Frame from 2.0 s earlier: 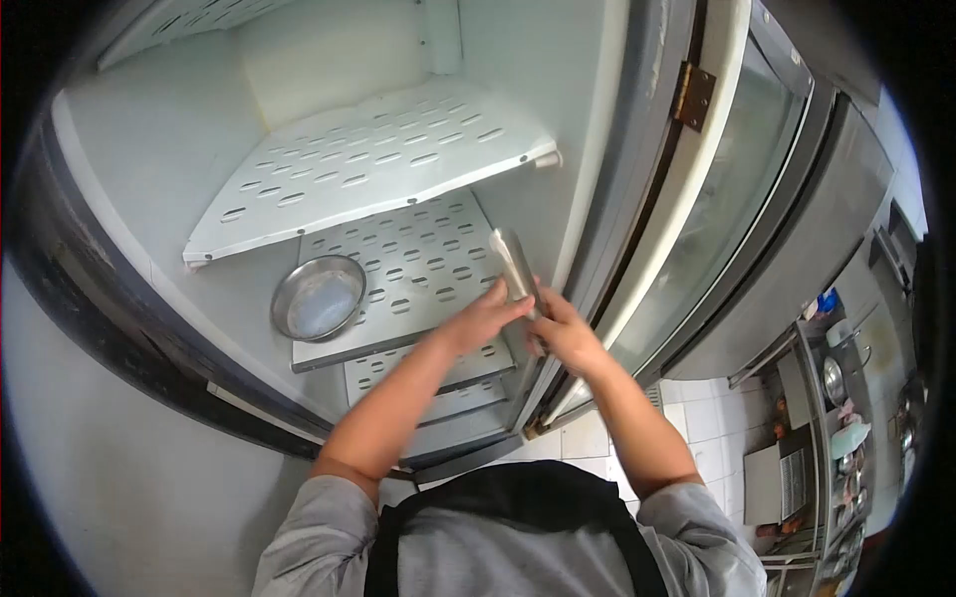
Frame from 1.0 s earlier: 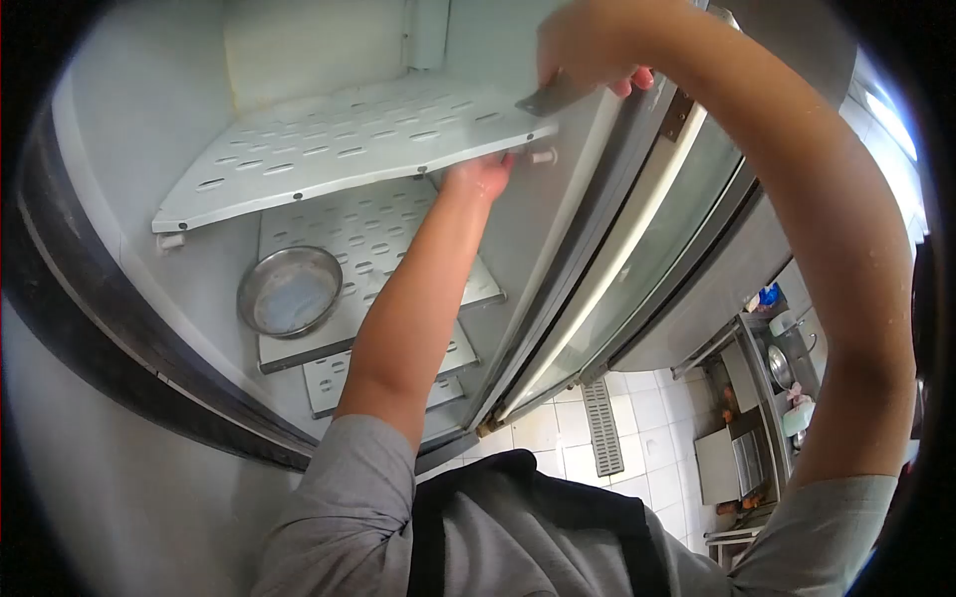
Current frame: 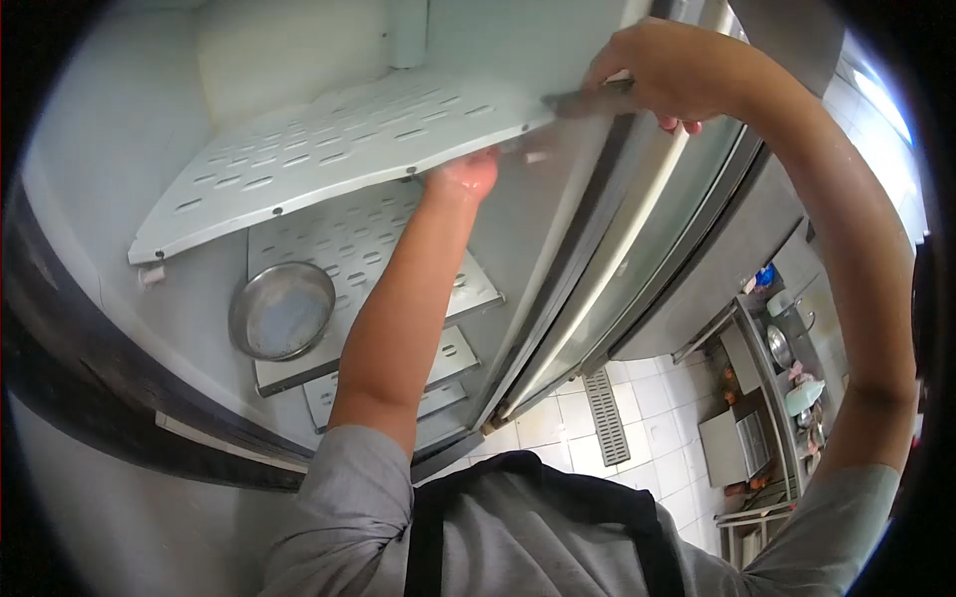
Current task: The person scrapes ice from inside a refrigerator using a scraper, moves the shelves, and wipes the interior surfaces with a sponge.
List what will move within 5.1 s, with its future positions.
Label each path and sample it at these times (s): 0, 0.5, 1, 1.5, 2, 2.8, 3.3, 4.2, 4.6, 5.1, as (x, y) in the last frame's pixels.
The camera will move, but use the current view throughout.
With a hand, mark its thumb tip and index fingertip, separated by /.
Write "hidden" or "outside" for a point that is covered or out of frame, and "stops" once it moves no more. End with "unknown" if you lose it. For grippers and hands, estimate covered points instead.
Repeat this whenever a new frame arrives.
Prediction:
flat metal scraper: (590, 101) (569, 169) (563, 182) (531, 197) (534, 171) (595, 126) (492, 70) (471, 59) (461, 63) (451, 66)
left hand: (446, 115)/(459, 105) (450, 107)/(469, 100) (456, 107)/(476, 104) (445, 107)/(465, 106) (450, 116)/(472, 110) (425, 117)/(446, 106) (432, 97)/(450, 82) (498, 284)/(474, 236) (487, 314)/(470, 262) (487, 314)/(469, 264)
right hand: (634, 94)/(618, 96) (571, 216)/(570, 190) (556, 202)/(517, 220) (546, 194)/(503, 207) (537, 185)/(514, 215) (661, 156)/(621, 107) (499, 68)/(523, 56) (488, 42)/(491, 41) (445, 43)/(451, 41) (450, 49)/(451, 40)

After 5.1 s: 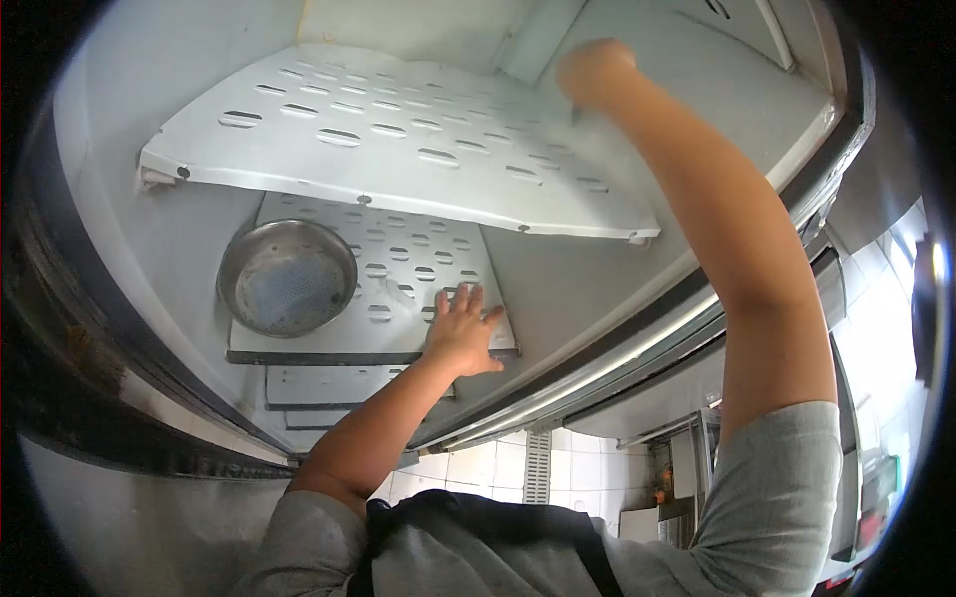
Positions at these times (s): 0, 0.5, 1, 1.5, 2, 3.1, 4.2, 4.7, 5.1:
flat metal scraper: (575, 112) (569, 98) (564, 85) (564, 96) (547, 93) (548, 87) (620, 158) (585, 117) (576, 108)
right hand: (585, 96)/(587, 86) (575, 68)/(574, 59) (574, 75)/(579, 68) (575, 83)/(584, 73) (559, 82)/(564, 78) (552, 69)/(554, 67) (651, 147)/(640, 136) (609, 96)/(607, 91) (597, 99)/(603, 94)

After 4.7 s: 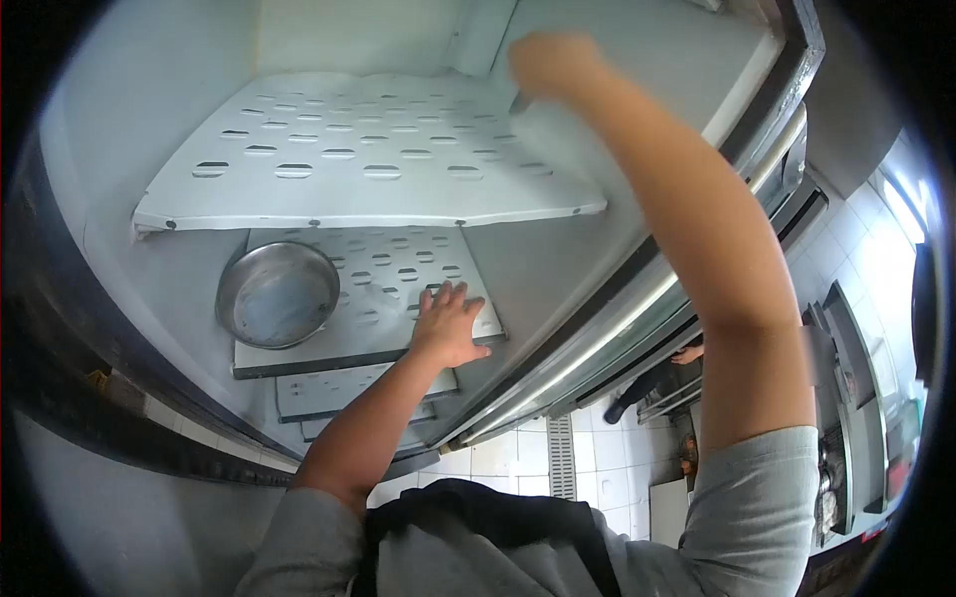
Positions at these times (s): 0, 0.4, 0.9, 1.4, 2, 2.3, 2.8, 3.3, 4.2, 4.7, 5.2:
flat metal scraper: (521, 101) (513, 95) (498, 89) (509, 91) (473, 86) (473, 92) (479, 77) (465, 64) (475, 89) (489, 69) (473, 81)
right hand: (539, 77)/(539, 72) (530, 82)/(537, 76) (516, 67)/(510, 67) (524, 66)/(522, 60) (496, 77)/(494, 71) (493, 79)/(492, 73) (492, 66)/(491, 60) (494, 62)/(494, 58) (494, 86)/(494, 85) (491, 74)/(497, 73) (490, 86)/(491, 84)

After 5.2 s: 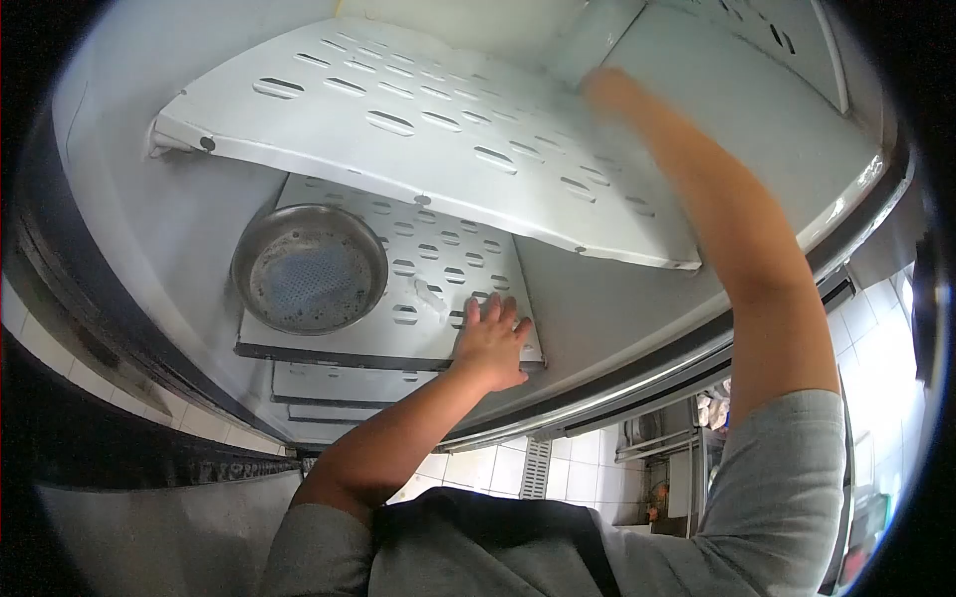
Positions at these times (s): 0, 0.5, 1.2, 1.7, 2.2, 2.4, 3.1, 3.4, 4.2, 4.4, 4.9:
flat metal scraper: (577, 90) (570, 62) (556, 74) (563, 97) (564, 99) (580, 68) (551, 89) (554, 92) (584, 83) (564, 74) (555, 95)
right hand: (594, 100)/(593, 97) (582, 80)/(578, 71) (575, 87)/(574, 85) (587, 101)/(587, 97) (580, 111)/(583, 109) (580, 88)/(584, 85) (571, 93)/(568, 93) (576, 101)/(569, 96) (602, 100)/(598, 95) (594, 84)/(586, 77) (578, 110)/(576, 104)

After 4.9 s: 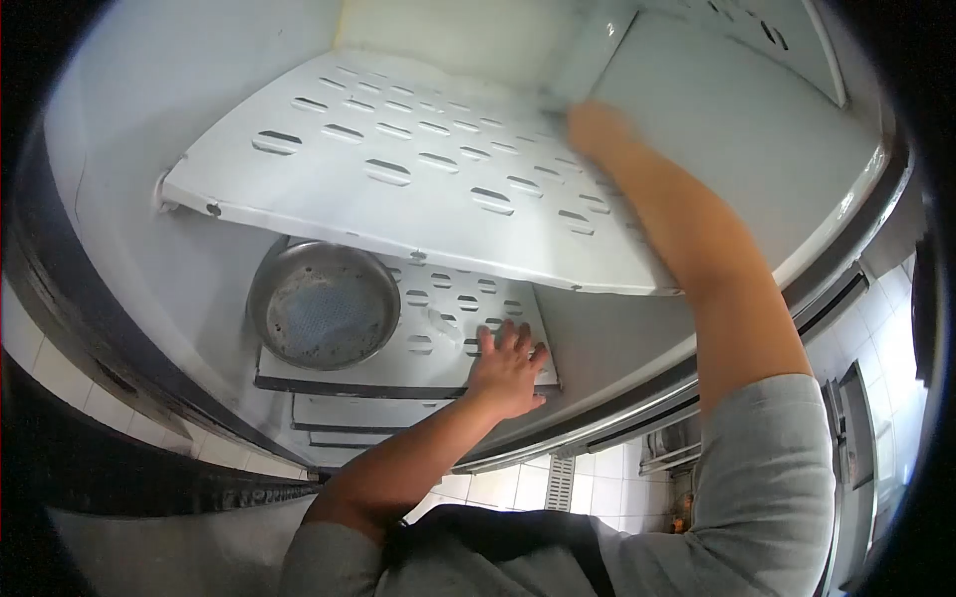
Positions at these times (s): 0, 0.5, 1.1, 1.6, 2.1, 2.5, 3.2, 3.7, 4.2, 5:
flat metal scraper: (556, 115) (554, 73) (551, 390) (481, 328) (481, 328) (481, 328) (481, 328) (481, 328) (481, 328) (725, 326)
white slotted fridge shelf: (448, 163) (448, 163) (448, 163) (448, 163) (448, 163) (448, 163) (448, 163) (448, 163) (448, 163) (467, 153)
left hand: (538, 398)/(538, 349) (539, 397)/(542, 347) (735, 271)/(701, 258) (529, 129)/(517, 113) (540, 114)/(530, 89) (556, 108)/(532, 85) (547, 110)/(539, 89) (582, 117)/(594, 108) (567, 162)/(560, 148) (609, 316)/(614, 257)
right hand: (579, 130)/(577, 123) (590, 86)/(585, 86) (602, 429)/(593, 406) (665, 403)/(690, 385) (692, 351)/(712, 335) (692, 352)/(705, 335) (682, 356)/(697, 341) (683, 357)/(696, 340) (663, 401)/(671, 398) (784, 377)/(765, 347)

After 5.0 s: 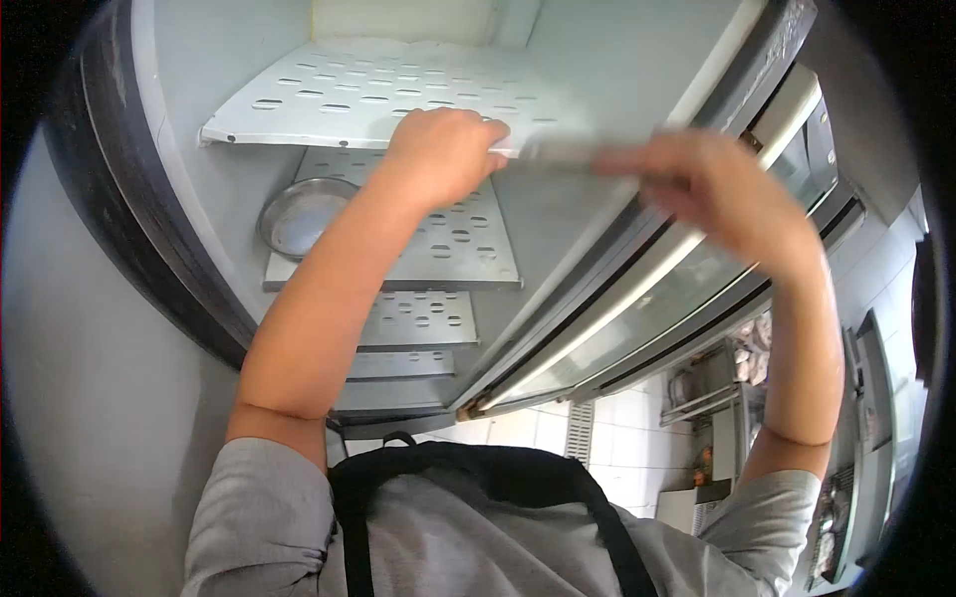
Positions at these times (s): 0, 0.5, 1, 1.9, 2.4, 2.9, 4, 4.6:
flat metal scraper: (575, 155) (538, 80) (519, 47) (517, 59) (502, 62) (503, 55) (504, 33) (517, 33)
white slotted fridge shelf: (396, 93) (375, 96) stops
left hand: (492, 174)/(495, 135) (478, 164)/(477, 141) (477, 161)/(475, 140) (462, 162)/(474, 142) stops
right hand: (651, 188)/(613, 161) (530, 49)/(532, 47) (532, 44)/(534, 41) (535, 51)/(536, 50) (515, 61)/(519, 60) (508, 62)/(504, 59) (513, 37)/(518, 40) (521, 34)/(533, 28)

